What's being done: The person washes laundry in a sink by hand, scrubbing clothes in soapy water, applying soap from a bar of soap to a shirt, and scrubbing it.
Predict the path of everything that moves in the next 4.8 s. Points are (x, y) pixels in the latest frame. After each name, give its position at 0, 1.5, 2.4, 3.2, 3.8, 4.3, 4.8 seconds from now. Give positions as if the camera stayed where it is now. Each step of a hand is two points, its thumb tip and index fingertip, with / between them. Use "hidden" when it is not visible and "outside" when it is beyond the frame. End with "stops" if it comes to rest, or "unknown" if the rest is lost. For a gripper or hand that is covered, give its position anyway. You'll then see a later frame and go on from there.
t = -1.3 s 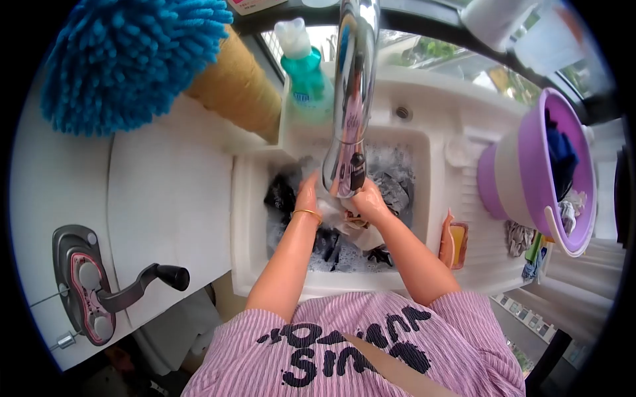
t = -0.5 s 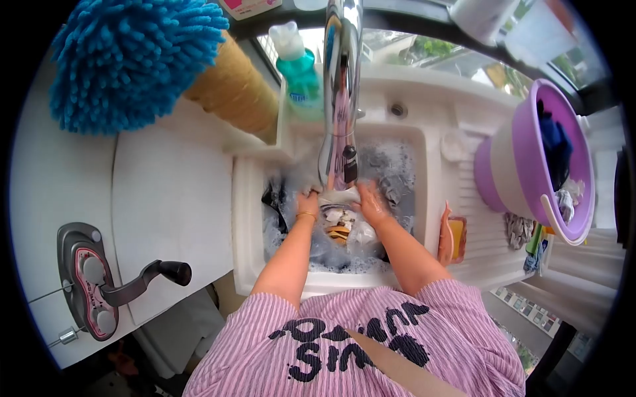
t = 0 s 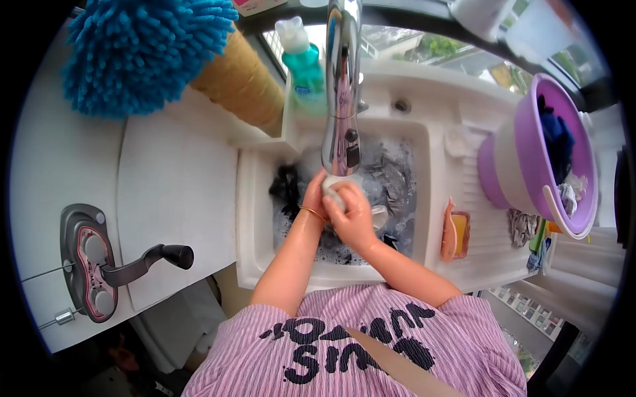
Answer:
cream printed T-shirt: (350, 202) (343, 202) (397, 254) (346, 199) (340, 204) (337, 204) (347, 204)
left hand: (323, 167)/(343, 165) (328, 187)/(342, 181) (303, 224)/(308, 216) (315, 171)/(311, 166) (299, 181)/(301, 178) (298, 196)/(293, 193) (303, 216)/(305, 220)
right hand: (329, 200)/(334, 198) (311, 225)/(323, 223) (490, 247)/(502, 218) (399, 195)/(397, 185) (411, 169)/(408, 161) (450, 152)/(450, 139) (449, 145)/(449, 141)

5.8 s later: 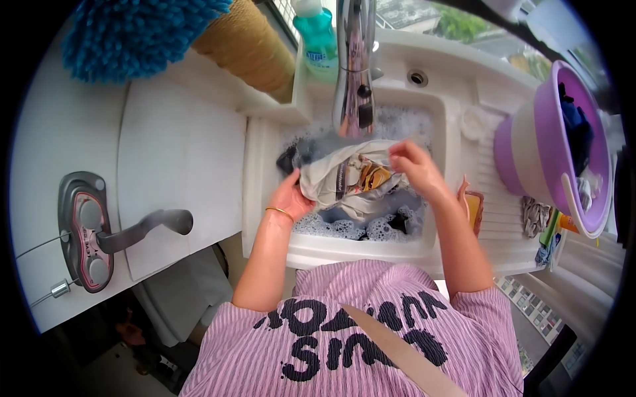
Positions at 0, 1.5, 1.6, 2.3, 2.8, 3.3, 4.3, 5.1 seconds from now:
cream printed T-shirt: (353, 178) (355, 180) (341, 199) (343, 187) (332, 199) (326, 205) (337, 206) (338, 209)
left hand: (300, 169)/(311, 171) (306, 165)/(346, 164) (313, 163)/(356, 170) (322, 161)/(333, 166) (345, 160)/(357, 169) (343, 170)/(354, 182) (338, 187)/(349, 191) (348, 185)/(358, 194)
right hand: (397, 158)/(393, 152) (324, 182)/(335, 185) (334, 162)/(344, 168) (334, 171)/(346, 177) (335, 166)/(343, 175) (331, 176)/(337, 184) (320, 189)/(327, 192) (335, 192)/(341, 197)

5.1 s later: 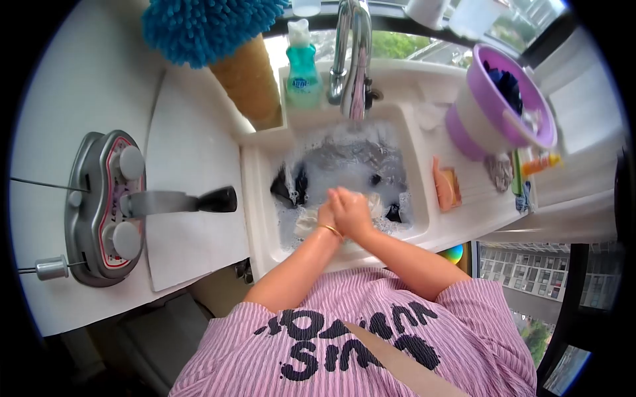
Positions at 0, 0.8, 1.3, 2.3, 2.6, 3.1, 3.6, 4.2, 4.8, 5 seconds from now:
cream printed T-shirt: (336, 213) (338, 215) (354, 217) (338, 201) (340, 213) (351, 183) (338, 198) (338, 188) (336, 178) (333, 186)
left hand: (337, 194)/(348, 199) (338, 192)/(352, 193) (339, 188)/(352, 189) (322, 171)/(316, 175) (298, 181)/(300, 180) (320, 159)/(334, 159) (315, 171)/(320, 173) (284, 168)/(295, 168) (256, 165)/(272, 162) (254, 184)/(267, 183)
right hand: (334, 191)/(338, 198) (340, 182)/(345, 194) (341, 173)/(348, 186) (346, 175)/(352, 172) (356, 185)/(360, 183) (325, 186)/(333, 184) (350, 173)/(356, 172) (381, 178)/(385, 170) (391, 180)/(393, 175) (382, 189)/(387, 187)

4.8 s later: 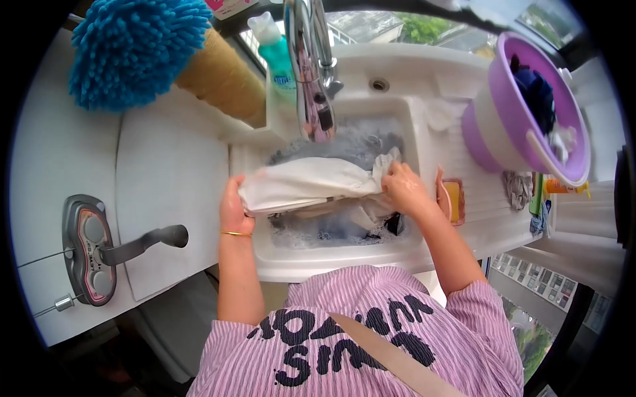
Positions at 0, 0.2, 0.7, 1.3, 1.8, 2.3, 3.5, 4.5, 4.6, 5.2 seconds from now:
cream printed T-shirt: (320, 187) (320, 192) (312, 194) (308, 194) (308, 197) (317, 198) (332, 199) (333, 190) (332, 189) (327, 194)
left hand: (235, 175)/(252, 170) (238, 190)/(252, 188) (221, 200)/(233, 191) (231, 201)/(243, 190) (226, 209)/(239, 197) (243, 210)/(259, 199) (359, 178)/(356, 156) (346, 154)/(363, 151) (347, 154)/(362, 151) (335, 156)/(349, 150)
right hand: (386, 188)/(389, 183) (378, 194)/(384, 193) (378, 163)/(383, 165) (352, 167)/(356, 170) (391, 155)/(390, 157) (401, 169)/(405, 167) (375, 180)/(377, 179) (435, 121)/(434, 116) (435, 121)/(435, 115) (369, 167)/(370, 159)

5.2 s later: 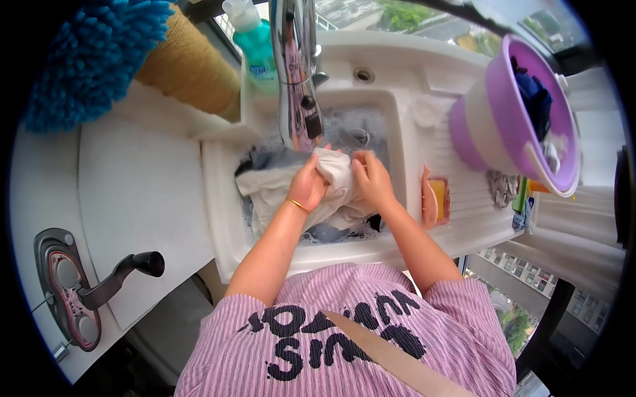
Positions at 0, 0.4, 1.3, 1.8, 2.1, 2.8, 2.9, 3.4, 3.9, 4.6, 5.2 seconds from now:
left hand: (316, 153)/(331, 145) (322, 155)/(330, 155) (301, 163)/(318, 171) (316, 170)/(328, 179) (309, 171)/(325, 179) (310, 172)/(325, 179) (311, 173)/(325, 180) (307, 171)/(320, 178) (312, 169)/(323, 177) (281, 156)/(298, 170) (298, 161)/(302, 162)
right hand: (353, 164)/(353, 155) (339, 160)/(349, 155) (331, 168)/(333, 187) (315, 176)/(320, 187) (314, 175)/(316, 185) (311, 175)/(314, 185) (309, 176)/(313, 187) (310, 175)/(314, 185) (313, 166)/(319, 180) (344, 150)/(334, 161) (333, 166)/(338, 166)

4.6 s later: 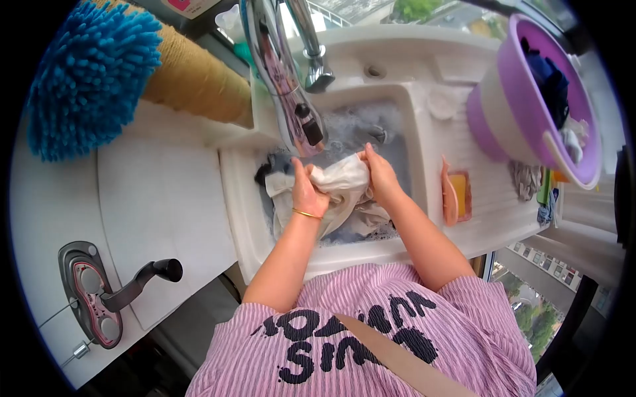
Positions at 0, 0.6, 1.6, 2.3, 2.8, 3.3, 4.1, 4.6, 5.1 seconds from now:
cream printed T-shirt: (333, 194) (334, 201) (335, 185) (335, 178) (318, 175) (322, 175) (323, 175) (322, 177) (324, 183)
left hand: (297, 158)/(315, 172) (317, 162)/(321, 162) (317, 206)/(310, 199) (294, 202)/(287, 203) (248, 185)/(249, 179) (269, 184)/(266, 182) (277, 195)/(283, 197) (243, 194)/(280, 179) (243, 194)/(290, 174)
right hand: (360, 149)/(350, 161) (352, 165)/(358, 164) (375, 196)/(379, 190) (382, 189)/(387, 191) (402, 132)/(400, 130) (387, 150)/(392, 146) (460, 182)/(462, 173) (458, 191)/(461, 176) (453, 196)/(455, 178)

